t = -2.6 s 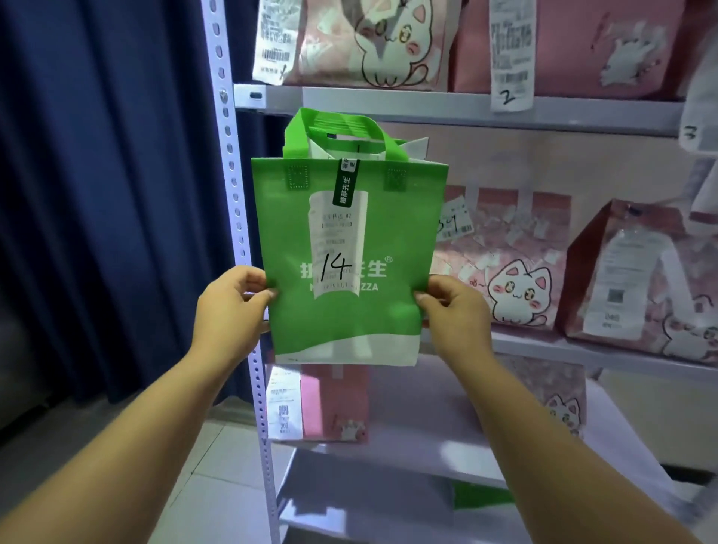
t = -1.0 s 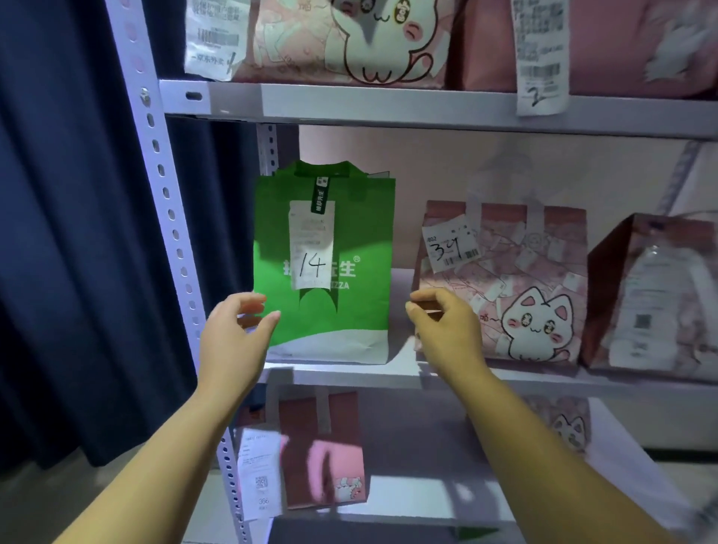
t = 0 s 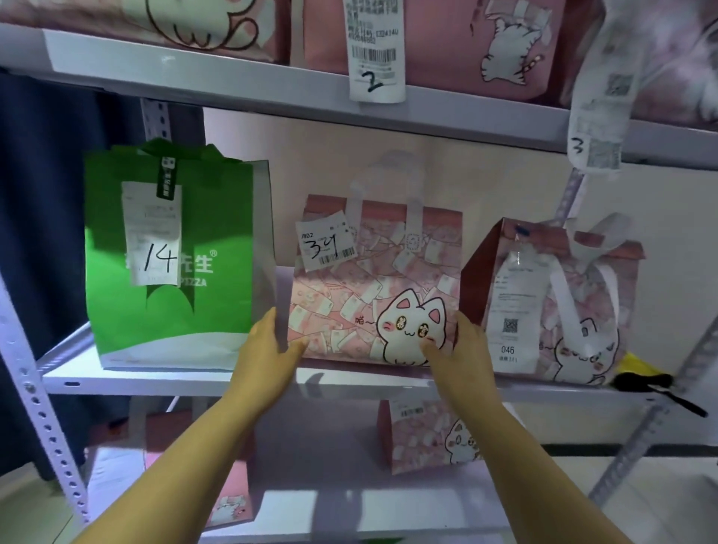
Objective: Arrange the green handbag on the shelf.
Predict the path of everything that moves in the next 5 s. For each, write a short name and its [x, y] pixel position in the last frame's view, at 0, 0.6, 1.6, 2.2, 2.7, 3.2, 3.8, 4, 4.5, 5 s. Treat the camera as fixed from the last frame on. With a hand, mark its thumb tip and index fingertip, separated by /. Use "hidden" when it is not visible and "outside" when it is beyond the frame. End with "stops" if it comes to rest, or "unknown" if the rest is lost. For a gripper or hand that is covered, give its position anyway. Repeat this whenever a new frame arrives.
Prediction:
pink cat-print bag with receipt 046: [559, 303] [559, 303] [529, 298] [516, 294] [510, 292] stops
left hand: [305, 340]/[276, 308] [298, 332]/[285, 312] [504, 363]/[502, 330] [500, 363]/[497, 327] [469, 411]/[466, 390] [383, 514]/[384, 498] outside outside outside outside
right hand: [425, 338]/[441, 310] [439, 335]/[454, 311] [583, 372]/[600, 350] [583, 362]/[592, 341] [567, 408]/[577, 389] [504, 515]/[505, 495] outside/[393, 534] outside/[351, 543] [273, 522]/[269, 521] [250, 520]/[252, 511]

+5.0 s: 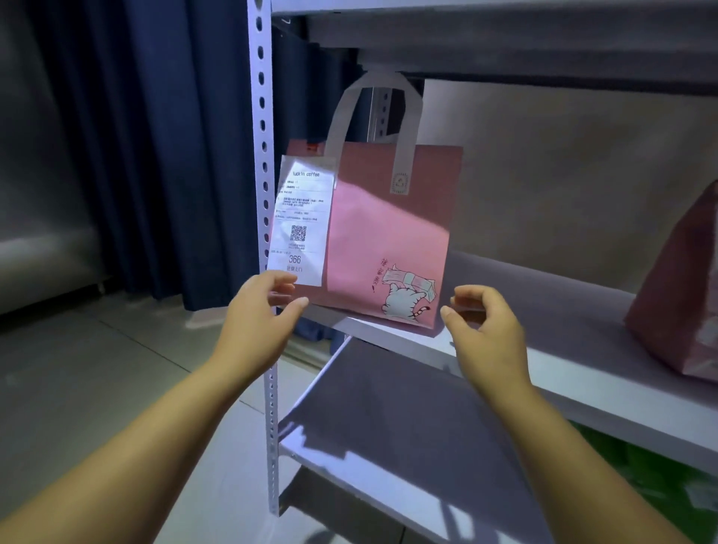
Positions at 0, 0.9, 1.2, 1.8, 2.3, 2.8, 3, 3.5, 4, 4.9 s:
plain pink bag with long receipt: [368, 233] [392, 233] [403, 232] [394, 230] stops
pink cat-print bag with tag JB022: [682, 286] [682, 286] [682, 286] [682, 286] [682, 286] outside outside outside [678, 290] [625, 275]
left hand: [303, 296]/[299, 275] [328, 288]/[309, 258] [340, 278]/[327, 256] [367, 287]/[355, 262] [614, 352]/[603, 319] outside outside [676, 368]/[660, 334] [559, 348]/[554, 316] [563, 382]/[555, 358]
right hand: [444, 306]/[451, 292] [463, 288]/[456, 294] [466, 286]/[459, 291] [517, 309]/[516, 313] outside outside outside outside outside outside

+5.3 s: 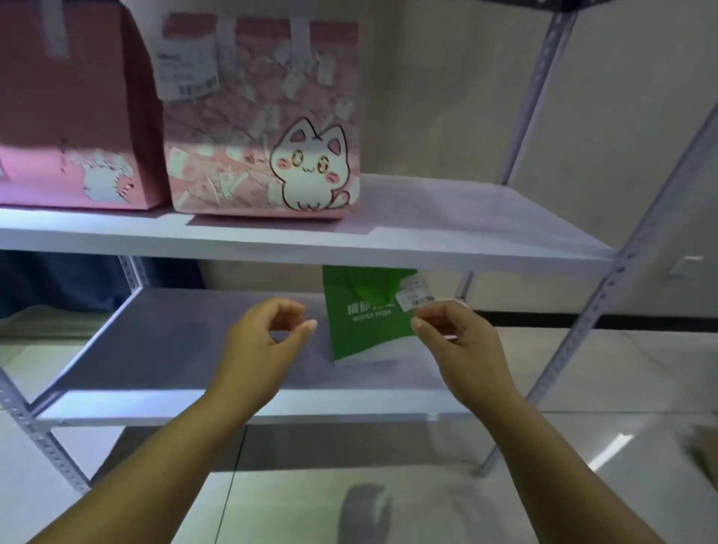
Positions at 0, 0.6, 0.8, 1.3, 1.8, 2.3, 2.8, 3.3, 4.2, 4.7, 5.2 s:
green Mister Pizza bag with barcode tag: [370, 308] [370, 308] [370, 308] [369, 296] [391, 308] [394, 338] [440, 402] [573, 391] [522, 107] [472, 119] [463, 115]
left hand: [309, 321]/[305, 311] [346, 351]/[340, 345] [345, 342]/[338, 337] [343, 341]/[340, 327] [355, 343]/[358, 331] [356, 371]/[359, 364] [376, 433]/[388, 425] [447, 445]/[480, 432] [427, 165]/[440, 149] [407, 164]/[406, 152] [409, 157]/[389, 137]
right hand: [414, 320]/[413, 318] [424, 358]/[427, 353] [413, 346]/[424, 336] [408, 341]/[413, 326] [441, 365]/[432, 353] [448, 398]/[440, 398] [494, 475]/[485, 474] [626, 468]/[623, 477] [594, 198]/[577, 187] [523, 186]/[529, 173] [532, 180]/[542, 167]

